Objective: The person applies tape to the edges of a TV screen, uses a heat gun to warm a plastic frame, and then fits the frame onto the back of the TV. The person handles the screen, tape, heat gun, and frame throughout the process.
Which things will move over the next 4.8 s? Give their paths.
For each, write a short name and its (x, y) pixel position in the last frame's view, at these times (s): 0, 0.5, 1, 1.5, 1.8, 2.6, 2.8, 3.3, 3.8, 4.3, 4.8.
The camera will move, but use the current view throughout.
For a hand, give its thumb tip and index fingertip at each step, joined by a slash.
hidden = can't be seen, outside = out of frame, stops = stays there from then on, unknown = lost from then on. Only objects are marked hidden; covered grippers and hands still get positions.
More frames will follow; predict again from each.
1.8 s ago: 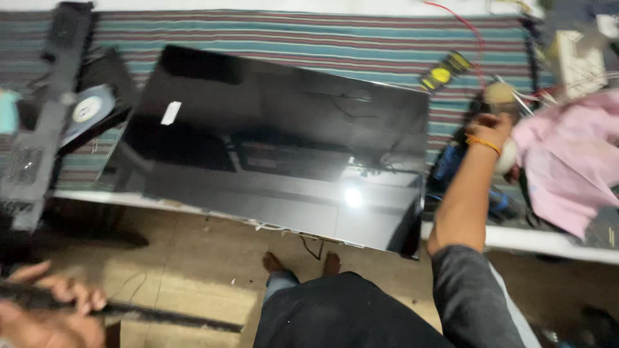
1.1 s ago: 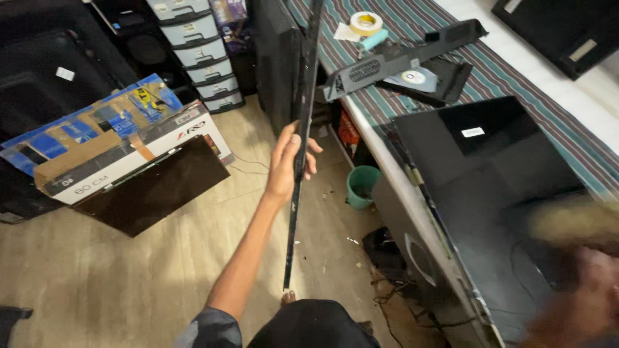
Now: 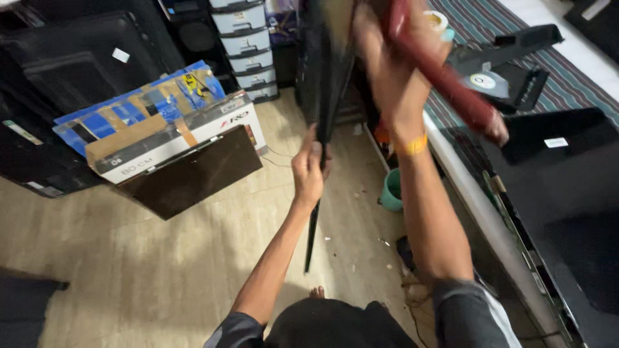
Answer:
long black plastic frame strip: (324, 130) (302, 106) (259, 111) (273, 137) (287, 140) (268, 134) (303, 136) (297, 111) (404, 131) (404, 138) (461, 176)
red-handled paintbrush: (411, 43) (355, 170) (340, 223) (360, 249) (361, 248) (341, 244) (347, 199) (347, 231) (400, 252) outside outside
left hand: (314, 143)/(315, 123) (298, 108)/(292, 88) (241, 102)/(236, 79) (238, 106)/(273, 115) (283, 144)/(295, 130) (262, 125)/(276, 110) (280, 123)/(295, 108) (298, 123)/(310, 108) (387, 155)/(393, 164) (398, 186)/(400, 172) (466, 196)/(463, 181)
right hand: (366, 62)/(368, 44) (330, 175)/(336, 167) (329, 222)/(328, 202) (338, 258)/(337, 247) (331, 255)/(329, 237) (321, 218)/(326, 213) (331, 214)/(336, 210) (335, 219)/(343, 215) (382, 243)/(391, 242) outside outside

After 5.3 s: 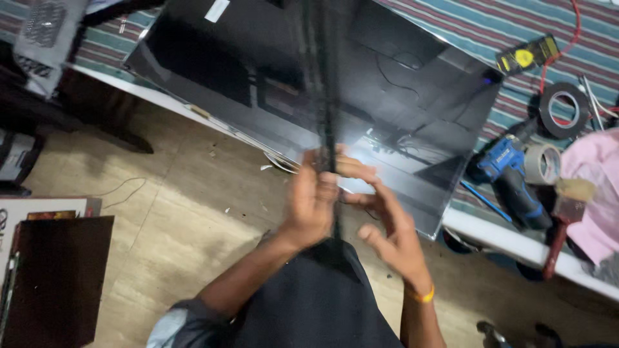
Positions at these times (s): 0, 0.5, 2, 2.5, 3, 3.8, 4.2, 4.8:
flat-screen TV panel: (343, 92) (334, 90) outside outside outside outside outside outside
long black plastic frame strip: (324, 121) (527, 194) hidden hidden outside outside outside outside
left hand: (330, 176)/(348, 157) (133, 64)/(131, 61) outside outside outside outside outside outside
right hand: (358, 230)/(374, 186) (474, 231)/(482, 228) unknown

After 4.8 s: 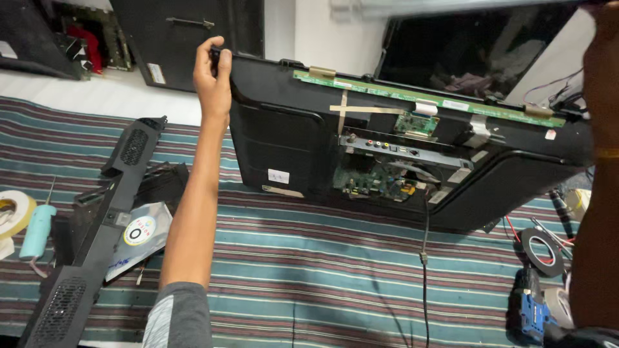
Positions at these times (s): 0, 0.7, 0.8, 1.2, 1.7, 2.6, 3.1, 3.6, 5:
flat-screen TV panel: (397, 150) (387, 145) (387, 148) (384, 146) (378, 148) (375, 148) (370, 144) (364, 145) (362, 149)
long black plastic frame strip: (474, 5) (396, 62) (395, 64) (392, 72) (386, 73) (388, 75) (381, 77) (377, 79) (373, 78)
left hand: (228, 52)/(222, 41) (221, 53)/(211, 33) (219, 53)/(206, 32) (219, 52)/(212, 34) (219, 54)/(209, 29) (216, 48)/(219, 34) (217, 48)/(223, 38) stops
right hand: (547, 40)/(544, 31) (340, 54)/(328, 36) (332, 57)/(321, 41) (343, 69)/(334, 55) (344, 73)/(338, 59) (334, 81)/(340, 63) (304, 69)/(307, 55) (300, 65)/(300, 56) (299, 67)/(298, 59)

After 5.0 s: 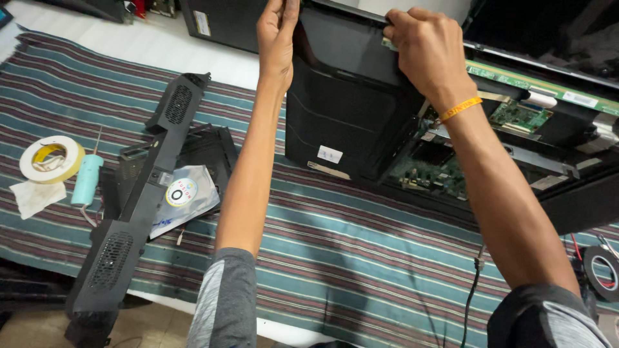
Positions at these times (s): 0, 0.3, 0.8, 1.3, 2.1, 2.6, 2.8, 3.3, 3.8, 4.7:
flat-screen TV panel: (450, 140) (441, 135) (456, 138) (458, 142) (474, 143) (552, 168) (529, 164) (515, 155) (512, 156) (506, 153)
long black plastic frame strip: (488, 53) (494, 54) (491, 50) (491, 49) (533, 67) (572, 75) (604, 88) (581, 79) (574, 81) (568, 75)
left hand: (294, 4)/outside (293, 6)/outside (296, 3)/outside (292, 4)/outside (308, 0)/outside (612, 51)/(606, 35) outside outside outside outside
right hand: (391, 30)/(393, 21) (357, 23)/(366, 11) (318, 9)/outside (316, 9)/outside unknown

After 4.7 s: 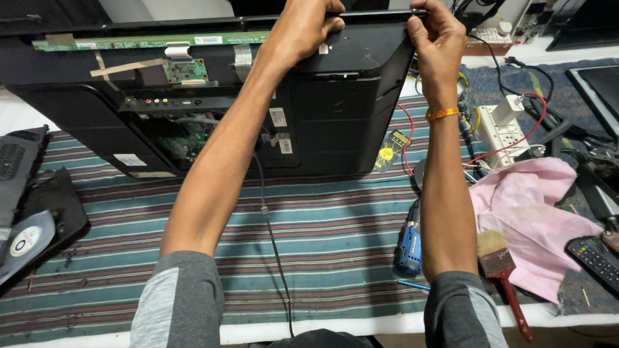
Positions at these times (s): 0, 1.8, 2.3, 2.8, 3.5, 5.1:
flat-screen TV panel: (193, 104) hidden hidden (221, 101) (183, 104) hidden

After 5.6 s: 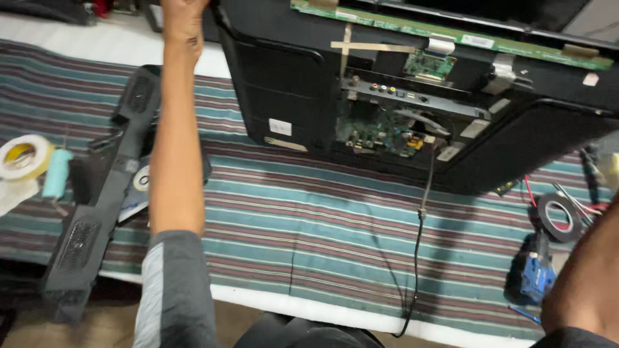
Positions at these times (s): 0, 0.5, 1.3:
long black plastic frame strip: hidden (463, 18) (441, 25)

